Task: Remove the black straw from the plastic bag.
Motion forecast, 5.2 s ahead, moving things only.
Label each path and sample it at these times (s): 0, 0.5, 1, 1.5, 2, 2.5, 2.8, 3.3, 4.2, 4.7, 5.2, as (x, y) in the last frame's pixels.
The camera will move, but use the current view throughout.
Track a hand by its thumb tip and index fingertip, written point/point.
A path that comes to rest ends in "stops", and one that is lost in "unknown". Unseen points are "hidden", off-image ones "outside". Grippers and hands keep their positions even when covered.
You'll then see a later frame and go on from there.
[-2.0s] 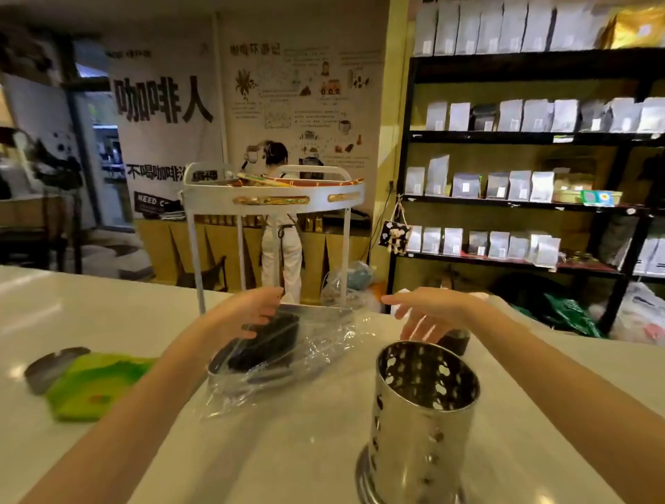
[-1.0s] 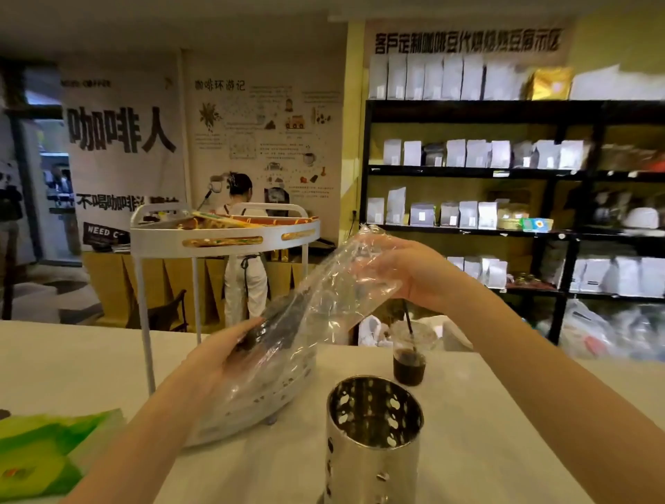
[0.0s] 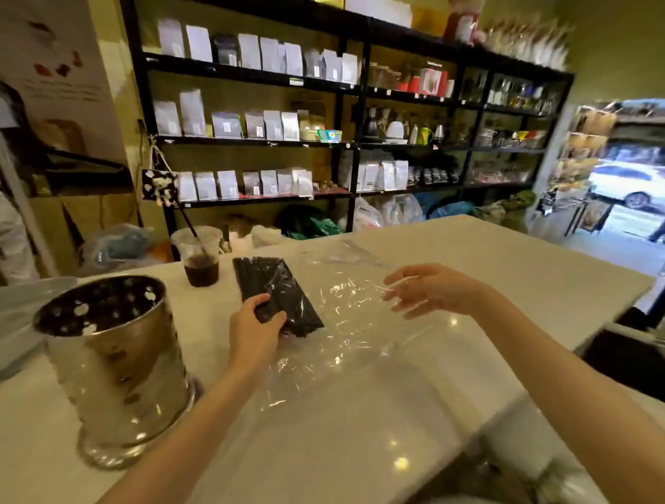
clear plastic bag: (332, 317) (319, 355) (306, 360) (296, 364) (330, 386) (332, 394) (332, 389) (334, 388) (326, 294) (257, 182) (155, 213)
bundle of black straws: (275, 294) (262, 332) (258, 334) (257, 336) (269, 339) (269, 339) (269, 339) (271, 335) (286, 317) (174, 219) (51, 168)
left hand: (283, 310)/(267, 290) (259, 343)/(251, 326) (264, 360)/(284, 347) (263, 361)/(288, 349) (290, 379)/(292, 350) (315, 430)/(332, 390) (314, 422)/(333, 391) (264, 358)/(247, 332) (275, 302)/(306, 326) (151, 193)/(214, 202) (75, 176)/(91, 181)
right hand: (394, 292)/(385, 285) (386, 312)/(380, 306) (301, 375)/(326, 380) (306, 379)/(305, 382) (349, 457)/(341, 450) (372, 449)/(358, 449) (363, 416)/(351, 416) (357, 318)/(372, 313) (280, 187)/(284, 186) outside (190, 61)/(198, 71)

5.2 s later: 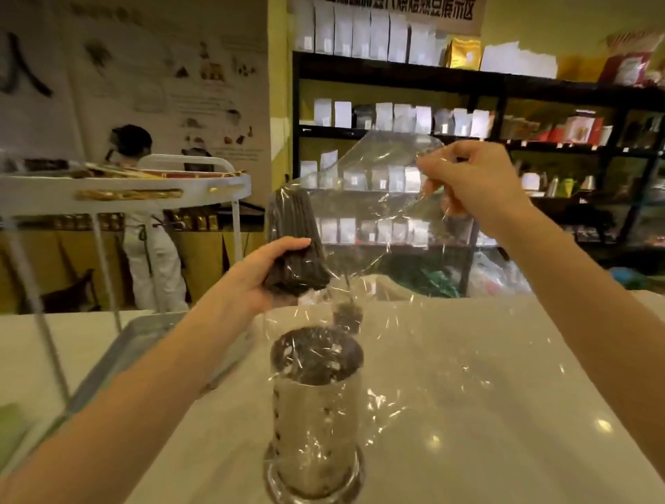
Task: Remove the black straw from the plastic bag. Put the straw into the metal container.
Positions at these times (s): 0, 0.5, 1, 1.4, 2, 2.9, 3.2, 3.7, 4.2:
clear plastic bag: (374, 286) (379, 243) (378, 253) (366, 255) (374, 238) (406, 177) (396, 157) (453, 140) (527, 314)
bundle of black straws: (297, 239) (300, 208) (295, 227) (293, 263) (303, 297) (324, 344) stops
left hand: (311, 246)/(317, 249) (314, 213)/(314, 218) (318, 234)/(317, 230) (313, 261)/(302, 237) (317, 274)/(306, 229) (318, 217)/(302, 184) (304, 227)/(313, 221) (353, 189)/(335, 127) (453, 290)/(466, 291)
right hand: (420, 157)/(422, 163) (408, 143)/(405, 151) (422, 159)/(418, 169) (406, 211)/(408, 213) (421, 226)/(424, 240) (457, 182)/(447, 199) (458, 140)/(446, 159) (520, 126)/(511, 140) (537, 252)/(555, 268)

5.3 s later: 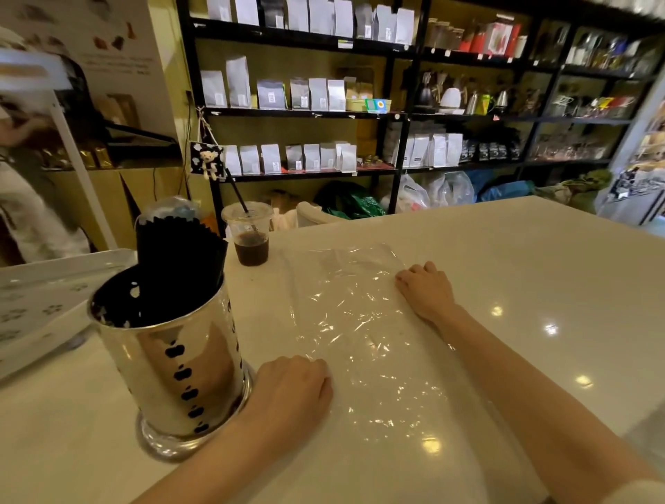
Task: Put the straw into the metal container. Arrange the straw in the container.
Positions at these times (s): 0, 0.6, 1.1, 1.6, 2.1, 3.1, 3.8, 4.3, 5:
clear plastic bag: (369, 348) (284, 338) stops
bundle of black straws: (179, 275) (179, 275) (170, 274) (154, 286) (135, 295) stops
single black straw: hidden hidden hidden hidden hidden (35, 153) (84, 267) hidden hidden
single black straw: hidden hidden hidden hidden hidden hidden hidden (148, 258) (155, 78)
left hand: (328, 367)/(318, 379) (175, 221)/(163, 152) (158, 270)/(186, 236) (159, 319)/(191, 278) (110, 337)/(155, 238) outside (81, 238)/(122, 211) (100, 229)/(162, 241) (30, 206)/(26, 140)
right hand: (402, 275)/(401, 275) (206, 254)/(194, 207) (153, 274)/(136, 249) (137, 316)/(114, 288) (131, 317)/(127, 271) (221, 169)/(213, 172) (158, 311)/(140, 253) (163, 260)/(139, 225) outside

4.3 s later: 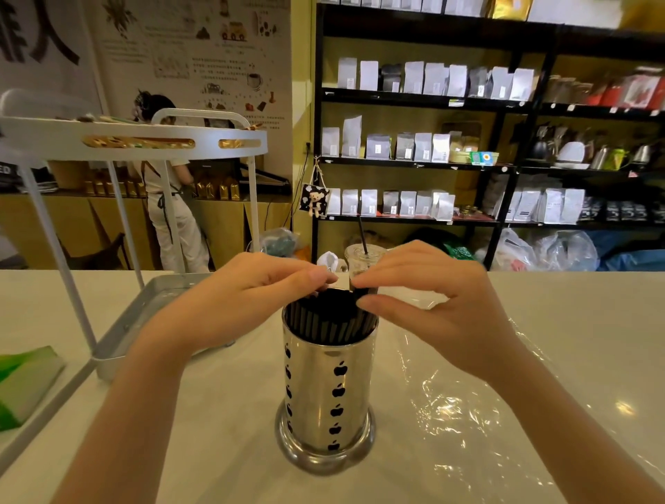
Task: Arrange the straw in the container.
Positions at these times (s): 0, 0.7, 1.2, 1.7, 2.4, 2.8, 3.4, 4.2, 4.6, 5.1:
single black straw: (353, 292) (397, 170) (274, 250) hidden hidden hidden hidden hidden hidden hidden
single black straw: hidden hidden hidden hidden (380, 238) (371, 174) (263, 252) hidden hidden hidden
left hand: (336, 268)/(356, 279) (315, 250)/(321, 209) (236, 187)/(232, 160) (332, 286)/(342, 282) (339, 280)/(362, 264) (315, 244)/(326, 235) (251, 197)/(262, 163) (302, 329)/(320, 321) (301, 335)/(322, 325) (506, 356)/(507, 323)
right hand: (364, 295)/(350, 266) (503, 97)/(504, 80) (357, 256)/(337, 286) (343, 339)/(343, 301) (398, 168)/(393, 131) (482, 106)/(481, 89) (371, 249)/(336, 289) (320, 343)/(318, 292) (326, 342)/(320, 300) (503, 325)/(496, 308)

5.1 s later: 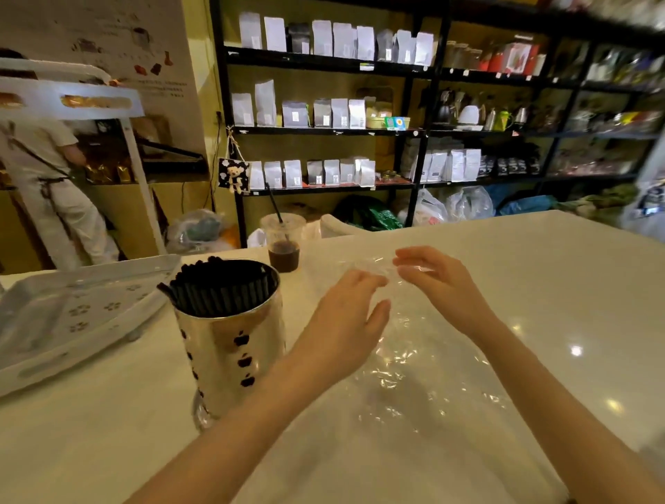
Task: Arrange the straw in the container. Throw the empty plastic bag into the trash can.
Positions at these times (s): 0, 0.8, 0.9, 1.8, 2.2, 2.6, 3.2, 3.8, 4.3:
clear plastic bag: (405, 358) (412, 344) (416, 348) (490, 306) (554, 254) (526, 319) outside outside outside
left hand: (395, 293)/(396, 265) (363, 324)/(340, 285) (364, 319)/(333, 282) (433, 225)/(430, 209) (491, 263)/(439, 236) (441, 266)/(409, 221) (382, 479)/(384, 447) outside outside
right hand: (397, 268)/(391, 254) (452, 303)/(463, 290) (463, 301)/(475, 285) (502, 271)/(497, 251) (594, 237)/(583, 231) (578, 287)/(590, 246) (579, 451)/(579, 448) outside outside

